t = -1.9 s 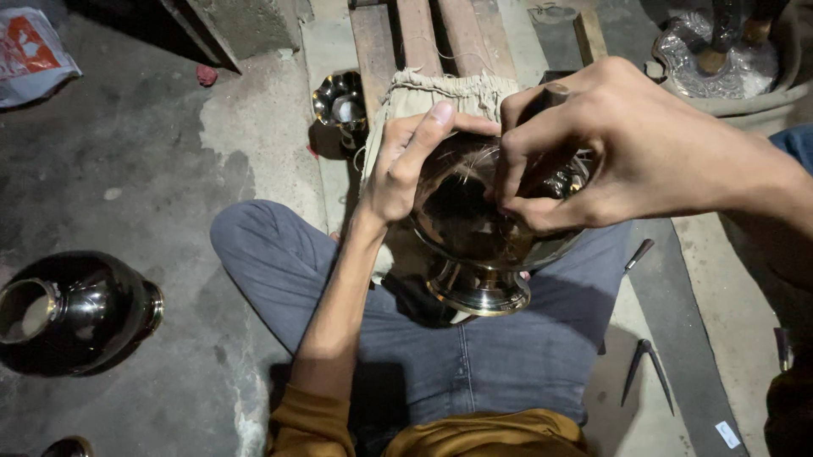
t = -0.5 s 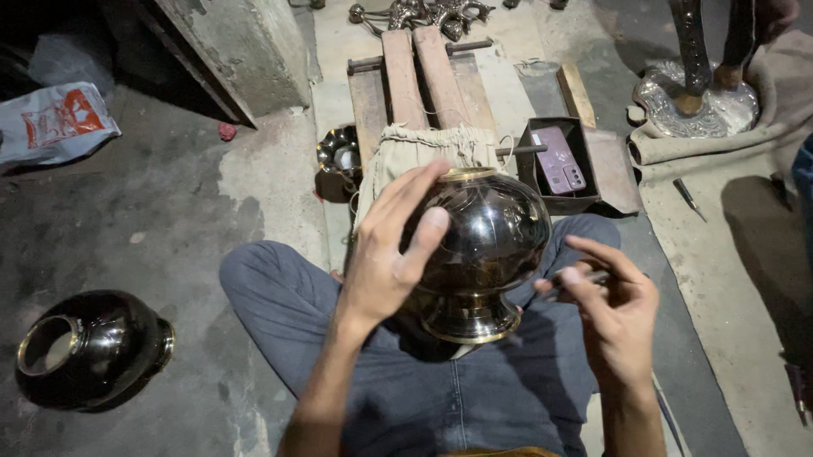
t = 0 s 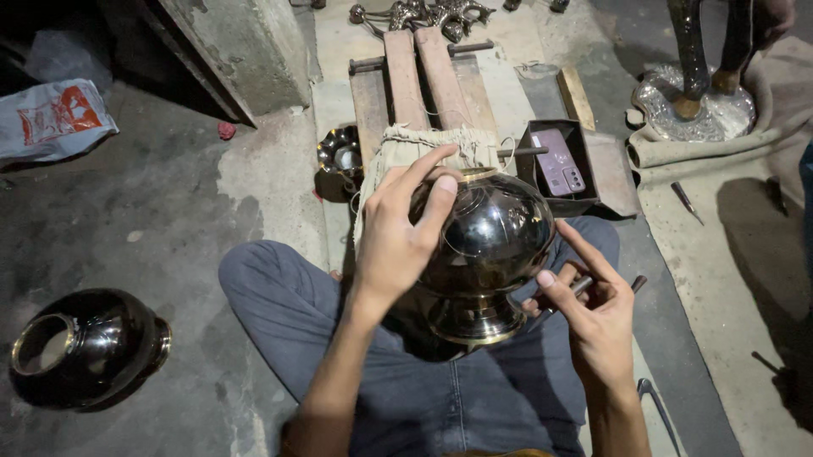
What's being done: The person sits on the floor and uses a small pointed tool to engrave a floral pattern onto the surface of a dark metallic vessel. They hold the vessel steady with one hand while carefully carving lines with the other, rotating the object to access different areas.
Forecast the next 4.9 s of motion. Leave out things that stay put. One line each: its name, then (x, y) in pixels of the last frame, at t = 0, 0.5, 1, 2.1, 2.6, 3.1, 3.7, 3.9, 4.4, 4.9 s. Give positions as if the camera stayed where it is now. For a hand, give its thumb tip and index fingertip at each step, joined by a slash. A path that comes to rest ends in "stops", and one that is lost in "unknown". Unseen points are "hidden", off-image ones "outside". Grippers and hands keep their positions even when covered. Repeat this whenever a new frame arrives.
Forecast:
dark metallic vase: (480, 244) (488, 241) (476, 246) (459, 266) (444, 267) (449, 270) (451, 268) (451, 266) stops
pointed metal engraving tool: (584, 292) (589, 291) (587, 294) (564, 269) (554, 258) (576, 250) (578, 257) (578, 260) (577, 252) (578, 250)
left hand: (450, 182)/(451, 149) (449, 206)/(454, 169) (481, 210)/(483, 179) (399, 253)/(439, 226) (387, 252)/(418, 223) (396, 252)/(422, 224) (398, 247)/(424, 220) (398, 245)/(421, 219) (397, 234)/(421, 213) (395, 225)/(418, 207)
right hand: (541, 277)/(558, 224) (552, 271)/(567, 218) (547, 276)/(563, 224) (558, 260)/(569, 242) (521, 253)/(532, 238) (525, 248)/(534, 240) (528, 250)/(535, 243) (528, 250)/(536, 245) (527, 241)/(533, 235) (530, 238)/(536, 232)

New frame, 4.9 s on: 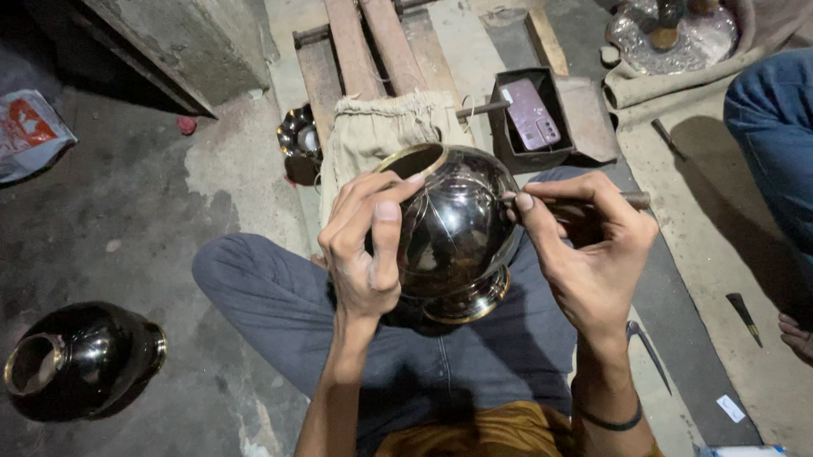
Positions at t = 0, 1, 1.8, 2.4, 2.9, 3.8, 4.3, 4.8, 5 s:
dark metallic vase: (450, 228) (443, 224) (452, 222) (456, 221) (459, 219) (463, 216) (468, 215) stops
pointed metal engraving tool: (575, 201) (569, 208) (578, 221) (581, 223) (583, 228) (581, 239) (590, 226) stops
left hand: (389, 200)/(410, 178) (377, 191)/(400, 169) (383, 187)/(407, 164) (389, 186)/(412, 164) (392, 183)/(415, 160) (396, 177)/(419, 156) (403, 172)/(423, 151) stops
right hand: (526, 195)/(532, 188) (520, 196)/(528, 193) (531, 202)/(537, 198) (534, 204)/(544, 201) (537, 206)/(547, 203) (534, 215)/(544, 219) (536, 208)/(550, 207) stops

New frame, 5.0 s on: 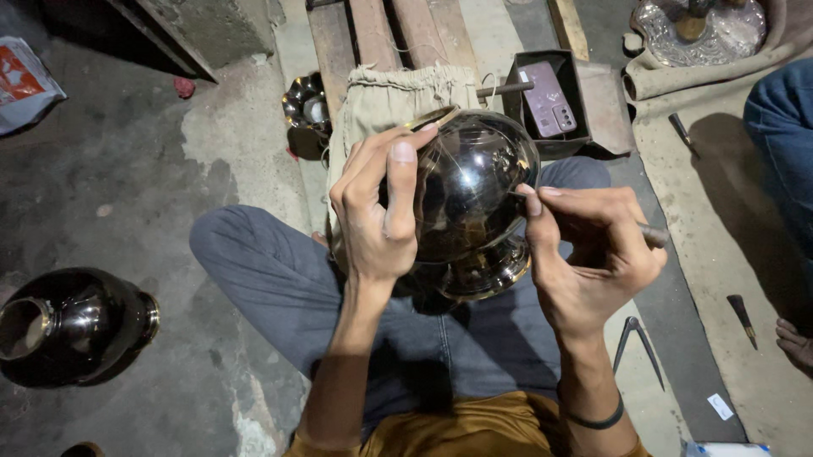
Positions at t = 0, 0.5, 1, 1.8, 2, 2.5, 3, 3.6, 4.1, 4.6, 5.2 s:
pointed metal engraving tool: (591, 216) (587, 208) (588, 210) (573, 225) (577, 225) (575, 229) (571, 233) (566, 240) (561, 243) stops
left hand: (401, 147)/(423, 129) (402, 148)/(422, 127) (400, 146)/(421, 127) (399, 144)/(420, 124) (401, 141)/(422, 123) (404, 135)/(425, 118) (404, 132)/(424, 115) (399, 134)/(421, 120) (399, 136)/(420, 120) (398, 135)/(420, 120) (400, 170)/(424, 150)
right hand: (532, 195)/(548, 200) (527, 186)/(541, 196) (529, 187)/(543, 196) (524, 199)/(538, 203) (527, 200)/(540, 206) (527, 204)/(537, 213) (521, 207)/(535, 211) (515, 215)/(529, 218) (510, 220)/(525, 225) (509, 220)/(522, 225) (545, 223)/(552, 220)

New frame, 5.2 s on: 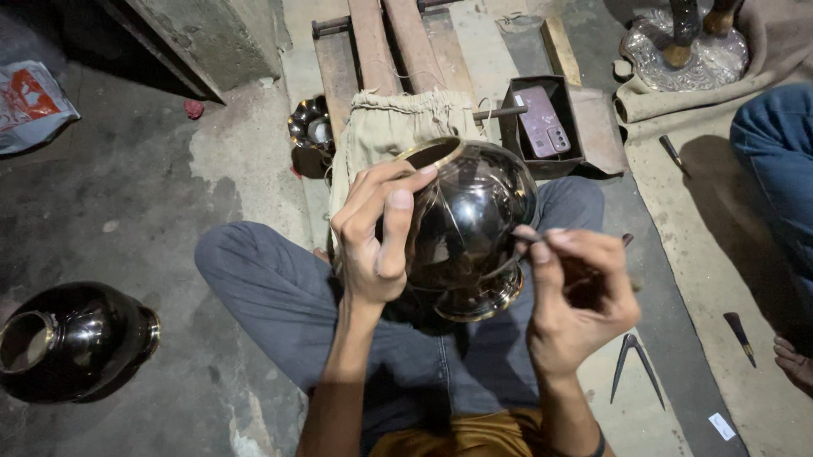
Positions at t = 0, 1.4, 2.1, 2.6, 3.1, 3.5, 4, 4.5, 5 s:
dark metallic vase: (464, 222) (468, 224) (478, 206) (496, 203) (508, 211) (511, 211) (519, 212) stops
pointed metal engraving tool: (559, 256) (593, 204) (577, 211) (582, 182) (613, 198) (607, 189) stops
left hand: (401, 189)/(424, 170) (382, 190)/(429, 166) (375, 134)/(446, 124) (417, 138)/(466, 133) (457, 141)/(494, 145) (462, 143)/(504, 144) (467, 145)/(507, 148) (472, 149)/(515, 149) (473, 149)/(513, 150)
right hand: (544, 242)/(551, 239) (551, 200)/(563, 184) (634, 177)/(605, 121) (567, 189)/(578, 158) (583, 206)/(589, 195) (546, 208)/(563, 174) (544, 201)/(552, 179) (550, 213)/(556, 193) (552, 215)/(555, 195)

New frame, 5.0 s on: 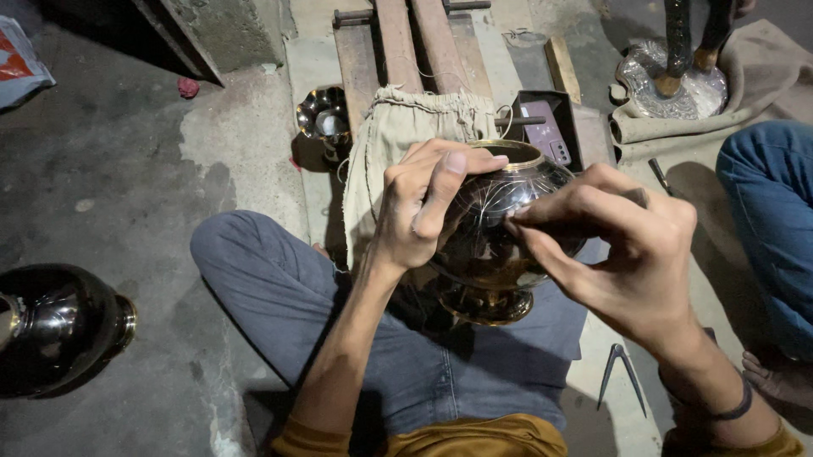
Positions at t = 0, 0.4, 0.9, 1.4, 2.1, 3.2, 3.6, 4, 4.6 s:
pointed metal engraving tool: (578, 208) (573, 205) (566, 192) (560, 178) (543, 162) (528, 151) (532, 149) (524, 147) (519, 150)
left hand: (456, 157)/(494, 161) (454, 157)/(493, 160) (450, 149)/(492, 154) (445, 147)/(488, 150) (442, 144)/(487, 148) (434, 139)/(480, 144) (436, 137)/(485, 140) (433, 136)/(482, 142) (426, 137)/(476, 142)
right hand: (527, 227)/(531, 209) (522, 225)/(525, 206) (522, 219)/(529, 200) (517, 217)/(525, 193) (520, 213)/(521, 196) (520, 210)/(513, 194) (516, 203)/(512, 189) (517, 199)/(505, 183) (516, 213)/(504, 199)

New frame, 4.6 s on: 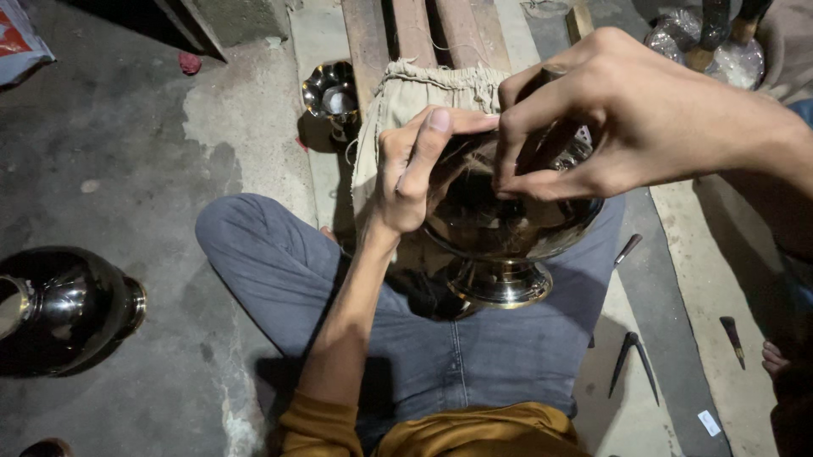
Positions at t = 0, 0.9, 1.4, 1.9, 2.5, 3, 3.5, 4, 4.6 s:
dark metallic vase: (508, 199) (499, 200) (493, 200) (494, 200) (487, 200) (481, 200) (474, 201) stops
pointed metal engraving tool: (531, 129) (606, 181) (590, 203) (588, 196) (575, 192) (566, 189) (557, 193) stops
left hand: (436, 116)/(487, 121) (418, 118)/(475, 120) (412, 116)/(467, 121) (413, 120)/(469, 122) (405, 119)/(459, 125) (398, 120)/(454, 125) (391, 119)/(443, 127) stops
right hand: (526, 194)/(514, 180) (563, 198)/(572, 177) (532, 220)/(545, 195) (537, 219)/(553, 196) (530, 218)/(536, 199) (527, 223)/(529, 209) (526, 230)/(532, 217) (527, 236)/(528, 221) (532, 244)/(526, 223)

